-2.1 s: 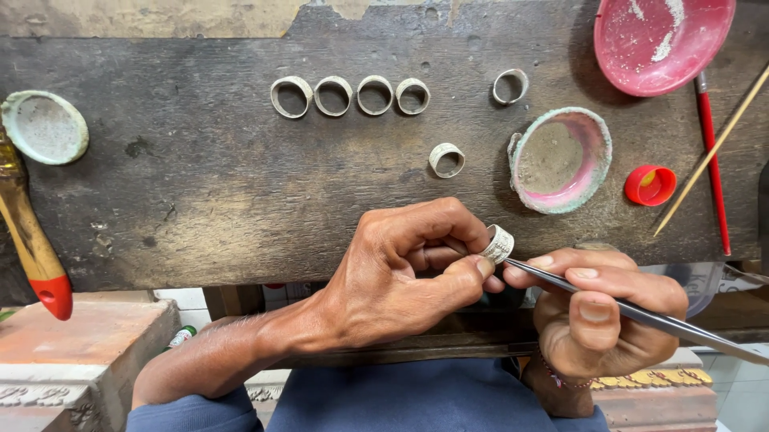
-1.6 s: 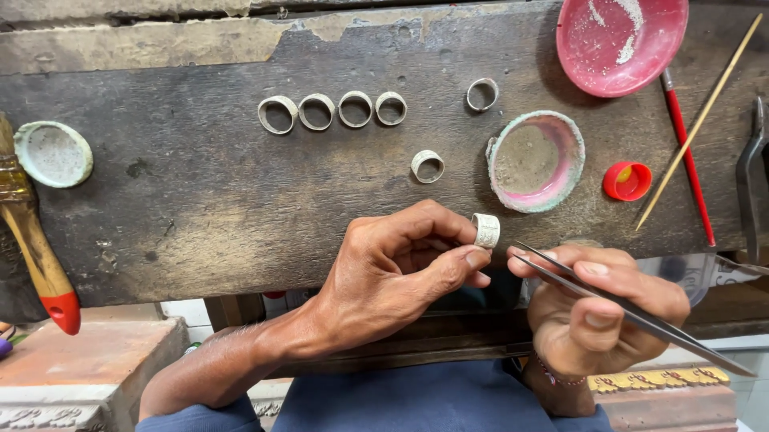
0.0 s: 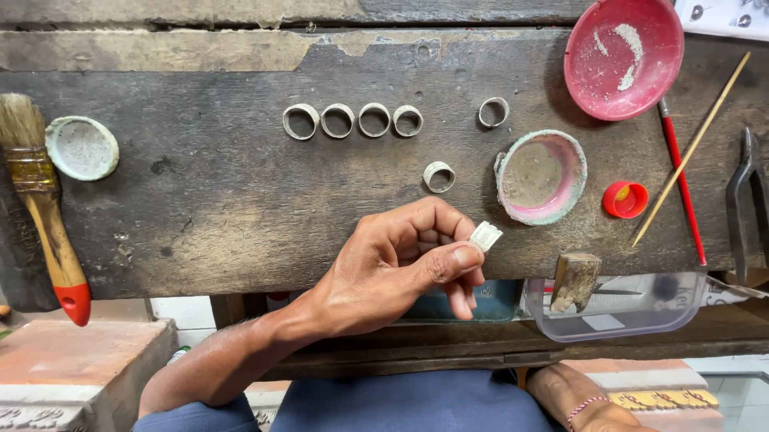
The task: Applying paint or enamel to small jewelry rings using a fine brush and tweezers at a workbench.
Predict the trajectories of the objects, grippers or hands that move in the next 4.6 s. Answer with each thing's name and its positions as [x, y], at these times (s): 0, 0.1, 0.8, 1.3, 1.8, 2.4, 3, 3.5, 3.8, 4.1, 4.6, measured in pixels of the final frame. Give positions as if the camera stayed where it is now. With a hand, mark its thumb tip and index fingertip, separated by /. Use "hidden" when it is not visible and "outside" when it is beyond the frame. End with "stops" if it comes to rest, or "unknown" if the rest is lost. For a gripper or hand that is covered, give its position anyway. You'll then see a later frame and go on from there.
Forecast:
patterned silver ring: [485, 236] [483, 237] [472, 223] [475, 223] [476, 223] [476, 224] [472, 227] [475, 230] [479, 241] [471, 237] [469, 235]
metal tweezers: hidden hidden [707, 331] [714, 323] [697, 300] [687, 301] [685, 299] [683, 298] [688, 299] [685, 297] [680, 293]
left hand: [473, 256]/[473, 260] [471, 255]/[470, 261] [473, 251]/[461, 247] [473, 253]/[462, 250] [476, 255]/[463, 249] [478, 254]/[467, 251] [478, 255]/[466, 255] [481, 257]/[470, 254] [480, 277]/[473, 256] [479, 266]/[461, 264] [470, 263]/[467, 251]

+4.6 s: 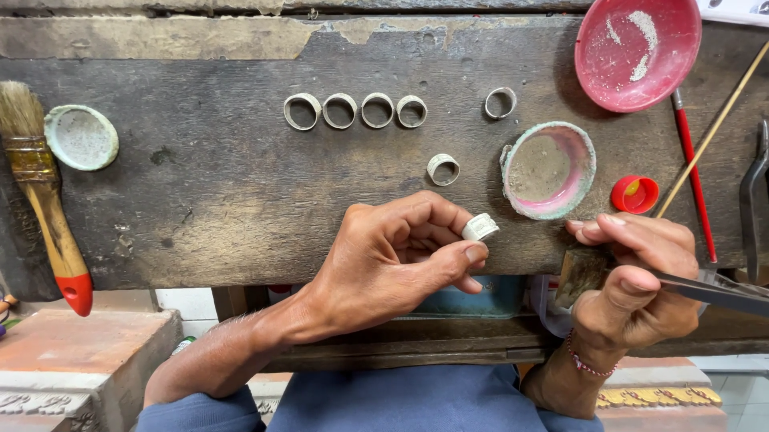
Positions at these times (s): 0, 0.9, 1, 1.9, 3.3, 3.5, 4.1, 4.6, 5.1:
patterned silver ring: [481, 228] [489, 229] [489, 228] [491, 224] [483, 222] [480, 219] [491, 223] [492, 224] [488, 215]
metal tweezers: [699, 290] outside outside [736, 188] stops
fine red-handled paintbrush: [694, 172] [694, 172] [694, 172] [705, 172] [671, 256] [661, 250] [666, 273] [673, 268] [668, 241]
left hand: [481, 257]/[478, 244] [480, 252]/[487, 235] [480, 252]/[487, 235] [483, 249]/[485, 230] [483, 255]/[473, 240] [477, 250]/[470, 235] [467, 240]/[481, 220] [464, 240]/[484, 217] [465, 232]/[480, 203]
right hand: [643, 276]/[616, 227] outside outside [728, 190]/[729, 182] [709, 283]/[688, 264] [686, 258]/[672, 229] [660, 261]/[657, 242] [660, 257]/[645, 231] [622, 212]/[622, 211]

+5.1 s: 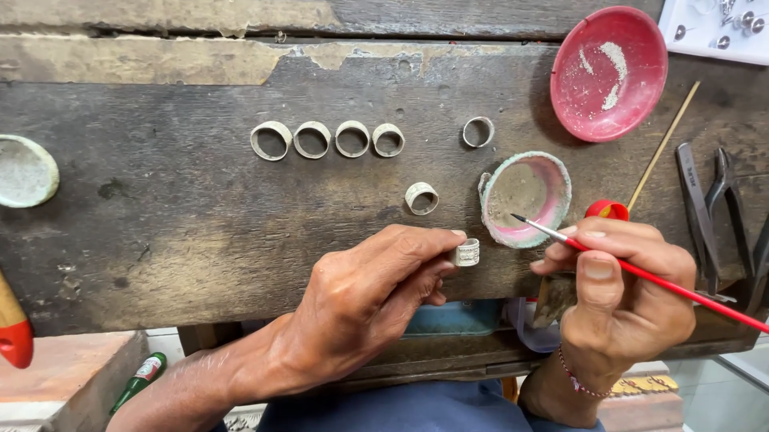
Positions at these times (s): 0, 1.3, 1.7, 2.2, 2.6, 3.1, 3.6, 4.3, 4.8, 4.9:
fine red-handled paintbrush: [640, 274] [623, 277] [627, 271] [628, 305] [609, 332] [609, 333] [604, 333] stops
thin wooden skewer: [650, 169] [650, 169] [650, 169] [644, 185] [636, 200] stops
left hand: [443, 269]/[458, 240] [443, 267]/[457, 241] [443, 266]/[456, 242] [442, 270]/[455, 252] stops
right hand: [597, 246]/[597, 242] [570, 242]/[580, 238] [584, 246]/[587, 239] [605, 294]/[603, 278] [563, 300]/[570, 290] [561, 301]/[569, 290] [552, 299]/[563, 290] stops

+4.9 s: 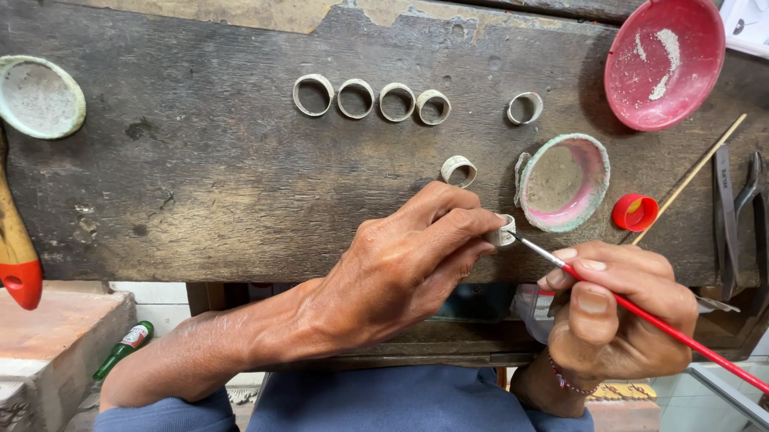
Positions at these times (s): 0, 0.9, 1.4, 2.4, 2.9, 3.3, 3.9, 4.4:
right hand: [593, 278]/[596, 270] [587, 276]/[590, 275] [589, 277]/[590, 275] [588, 280]/[592, 276] [589, 281]/[591, 275] [586, 282]/[589, 275] [586, 281]/[588, 276] [617, 290]/[623, 286]

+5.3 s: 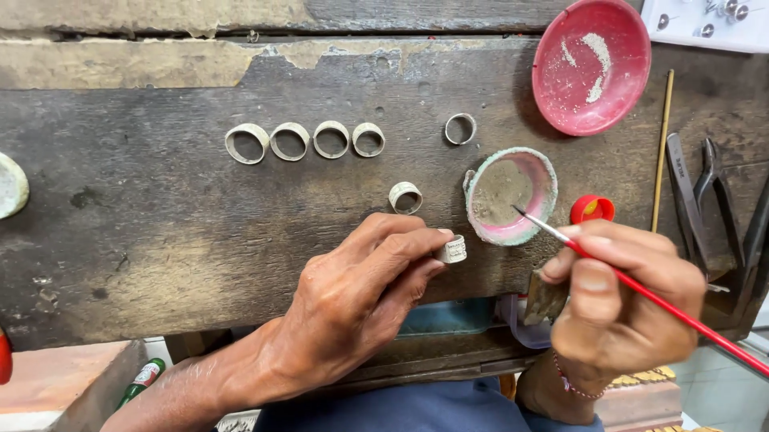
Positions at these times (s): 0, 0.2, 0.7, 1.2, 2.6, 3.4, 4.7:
fine red-handled paintbrush: [643, 292] [627, 279] [615, 279] [612, 279] [591, 329] [592, 327] [590, 336]
right hand: [594, 252]/[600, 247] [576, 245]/[587, 235] [557, 240]/[564, 235] [557, 240]/[564, 237] [539, 295]/[547, 286] [544, 297]/[553, 288] [541, 296]/[547, 291]

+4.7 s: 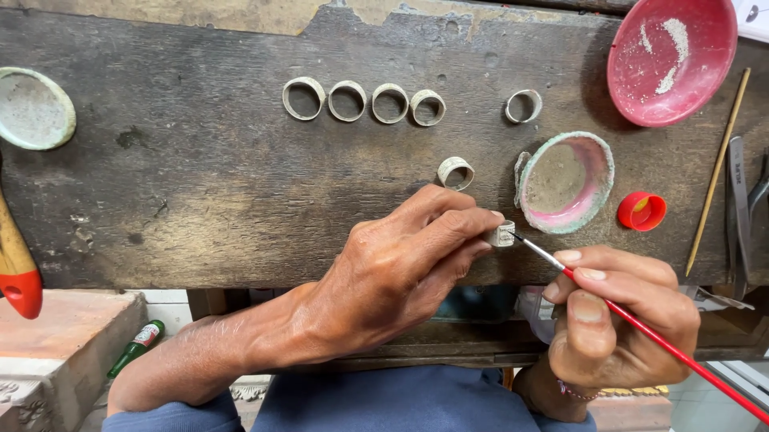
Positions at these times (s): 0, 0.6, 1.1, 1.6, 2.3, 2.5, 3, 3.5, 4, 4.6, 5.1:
fine red-handled paintbrush: [642, 329] [639, 330] [638, 329] [641, 330] [675, 262] [671, 261] [667, 259] [653, 299] [648, 302] stops
right hand: [592, 285]/[596, 281] [587, 284]/[592, 281] [587, 286]/[591, 283] [593, 288]/[598, 282] [634, 231]/[629, 228] [628, 232]/[626, 228] [621, 230]/[619, 227] [620, 279]/[618, 268] [607, 279]/[604, 269] stops

